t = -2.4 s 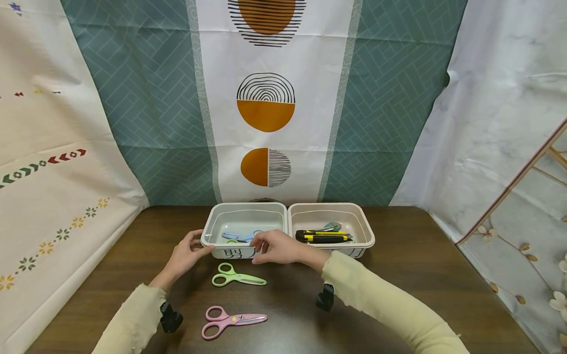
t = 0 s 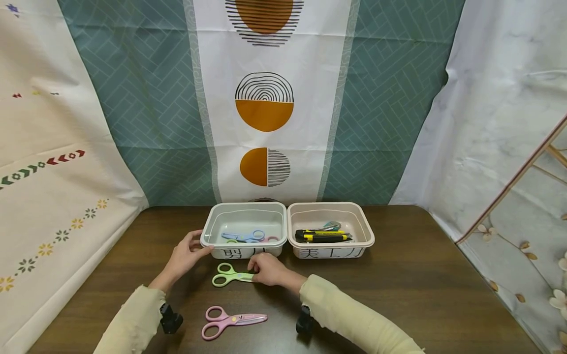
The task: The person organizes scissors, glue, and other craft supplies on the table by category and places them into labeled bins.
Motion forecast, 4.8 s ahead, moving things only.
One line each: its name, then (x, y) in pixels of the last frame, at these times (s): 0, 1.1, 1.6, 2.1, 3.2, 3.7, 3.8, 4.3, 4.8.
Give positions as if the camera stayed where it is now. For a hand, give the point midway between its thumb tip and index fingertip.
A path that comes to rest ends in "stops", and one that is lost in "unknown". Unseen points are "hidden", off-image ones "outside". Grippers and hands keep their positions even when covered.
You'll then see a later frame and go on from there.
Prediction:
green scissors: (236, 276) (234, 282) (234, 283) (238, 281) (242, 249) (245, 237) (246, 235) stops
right hand: (248, 276) (250, 283) (251, 284) (255, 281) (261, 251) (262, 240) (262, 239) stops

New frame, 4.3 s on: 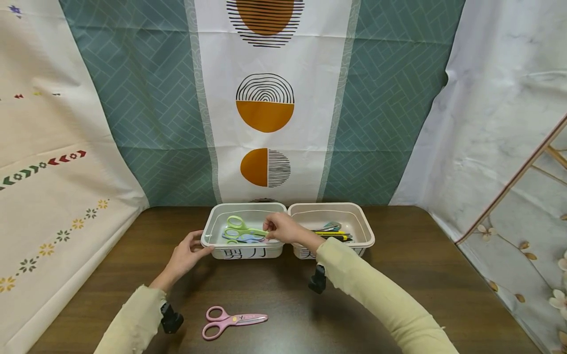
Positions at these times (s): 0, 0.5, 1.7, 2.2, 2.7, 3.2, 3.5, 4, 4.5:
green scissors: (246, 232) (246, 231) (245, 239) (231, 240) stops
right hand: (262, 235) (262, 236) (261, 238) (253, 236) (253, 239) (256, 251) (254, 258) (250, 273) (247, 289)

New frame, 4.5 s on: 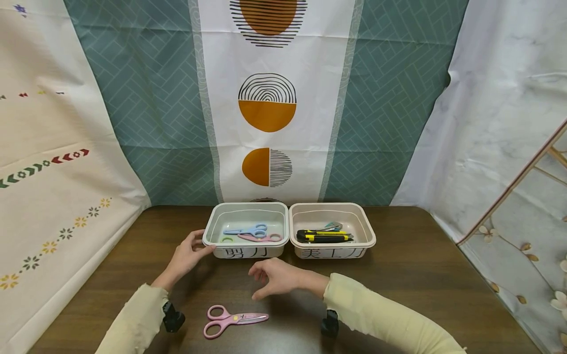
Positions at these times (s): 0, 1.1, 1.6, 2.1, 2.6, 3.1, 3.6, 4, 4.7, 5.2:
pink scissors: (233, 320) (234, 319) (234, 321) (234, 321) (234, 321) (240, 310) (245, 292) (246, 279) (247, 247) (249, 235)
right hand: (249, 288) (246, 321) (248, 322) (249, 322) (249, 321) (254, 310) (258, 293) (260, 279) (259, 250) (262, 240)

